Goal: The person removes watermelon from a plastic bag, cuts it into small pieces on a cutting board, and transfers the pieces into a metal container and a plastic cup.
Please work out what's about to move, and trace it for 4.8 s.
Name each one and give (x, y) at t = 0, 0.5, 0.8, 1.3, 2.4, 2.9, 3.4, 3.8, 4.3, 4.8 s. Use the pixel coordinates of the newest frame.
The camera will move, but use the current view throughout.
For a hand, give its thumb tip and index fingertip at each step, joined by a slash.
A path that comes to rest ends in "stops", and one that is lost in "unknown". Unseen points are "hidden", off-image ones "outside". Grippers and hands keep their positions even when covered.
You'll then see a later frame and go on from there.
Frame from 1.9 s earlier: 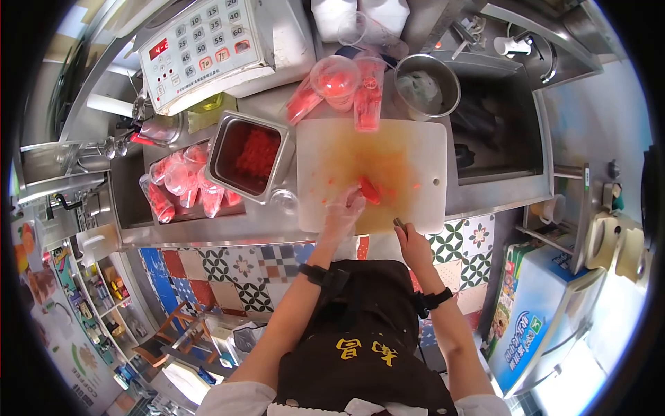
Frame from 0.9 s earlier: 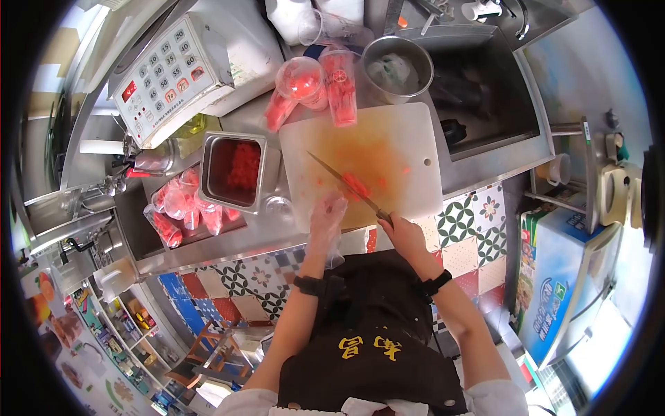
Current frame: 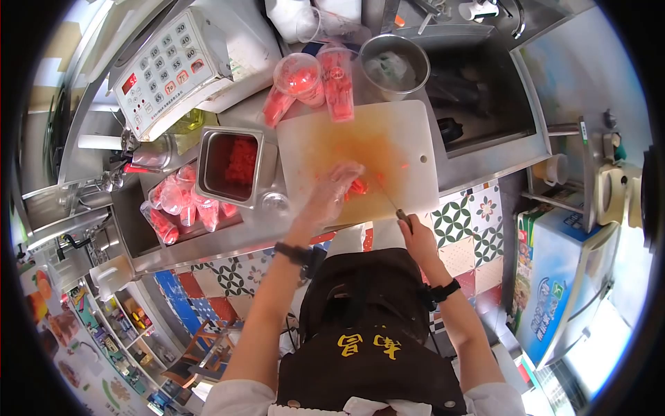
kitchen knife: (388, 198) (397, 197) (394, 188) (402, 188) (387, 191) (371, 186) (367, 190) (361, 195) (401, 181) (366, 184)
small portion of watermelon: (354, 186) (358, 184) (357, 181) (374, 178) (375, 176) (370, 179) (371, 180) (371, 180) (376, 174) (356, 178)
left hand: (348, 190)/(361, 172) (362, 194)/(363, 175) (355, 193)/(356, 169) (376, 188)/(368, 173) (370, 192)/(366, 176) (361, 200)/(353, 181) (347, 204)/(338, 188) (351, 208)/(344, 188) (381, 177)/(370, 159) (362, 165)/(361, 162)
right hand: (400, 222)/(406, 223) (409, 223)/(412, 226) (408, 224)/(411, 228) (413, 215)/(418, 216) (401, 224)/(409, 226) (392, 227)/(401, 228) (385, 229)/(395, 231) (380, 233)/(392, 234) (415, 220)/(417, 226) (387, 222)/(389, 230)

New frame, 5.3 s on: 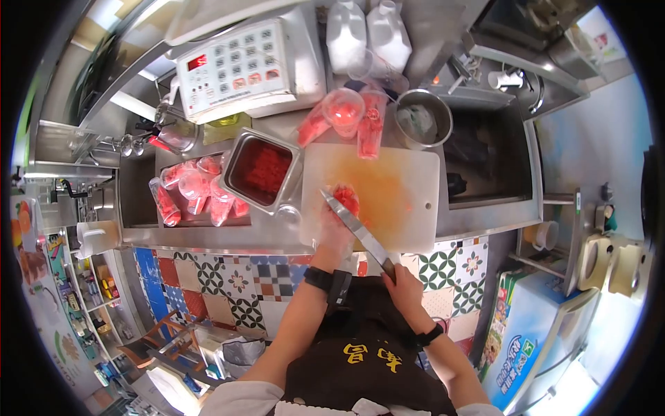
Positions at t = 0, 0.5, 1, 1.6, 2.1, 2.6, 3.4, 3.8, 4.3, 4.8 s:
kitchen knife: (359, 231) (389, 238) (362, 224) (209, 234) stops
small portion of watermelon: (344, 201) (246, 172) hidden hidden hidden hidden hidden hidden hidden hidden
clear plastic cup: (344, 112) (344, 112) (344, 112) (342, 119) (340, 128) (325, 137) (312, 151) (308, 159) (300, 155) (303, 148)
clear plastic lid: (344, 106) (344, 106) (344, 106) (341, 109) (340, 117) (323, 126) (311, 141) (300, 152) (293, 148) (295, 223)
bunch of large watermelon chunks: (344, 114) (344, 114) (344, 114) (339, 122) (337, 135) (322, 142) (307, 156) (303, 165) (297, 161) (302, 150)
left hand: (330, 188)/(342, 188) (247, 146)/(253, 153) (258, 167)/(252, 153) (261, 161)/(256, 150) stops
right hand: (384, 276)/(395, 272) (406, 277)/(415, 271) (401, 252)/(412, 244) (331, 127)/(318, 97) (328, 139)/(319, 114) (306, 143)/(302, 122) (298, 160)/(291, 133) (292, 175)/(277, 154) (289, 175)/(272, 147) (302, 213)/(306, 206)

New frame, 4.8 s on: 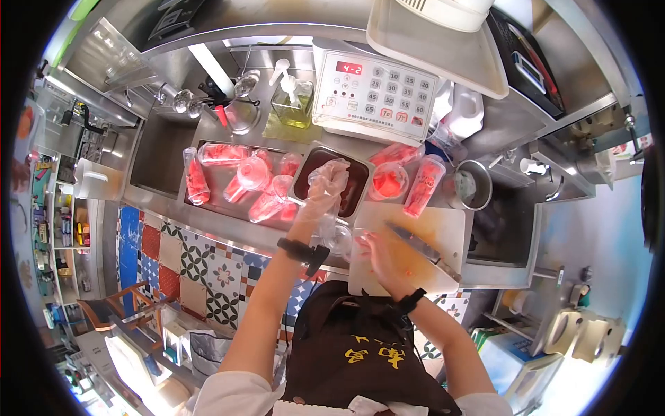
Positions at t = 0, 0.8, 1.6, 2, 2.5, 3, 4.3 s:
clear plastic cup: (388, 183) (389, 183) (433, 277) (427, 267) (429, 256) (467, 246) (449, 116)
bunch of large watermelon chunks: (387, 184) (388, 183) (428, 275) (422, 267) (419, 253) (422, 249) (423, 248)
left hand: (345, 176)/(344, 165) (348, 180)/(350, 171) (347, 184)/(348, 177) (348, 183)/(349, 175) (383, 239)/(383, 218) (423, 275)/(423, 238) (432, 256)/(429, 238)
right hand: (365, 238)/(364, 232) (376, 190)/(402, 171) (426, 291)/(438, 264) (427, 275)/(433, 246) (429, 275)/(434, 241) (468, 264)/(468, 233) (460, 131)/(457, 101)

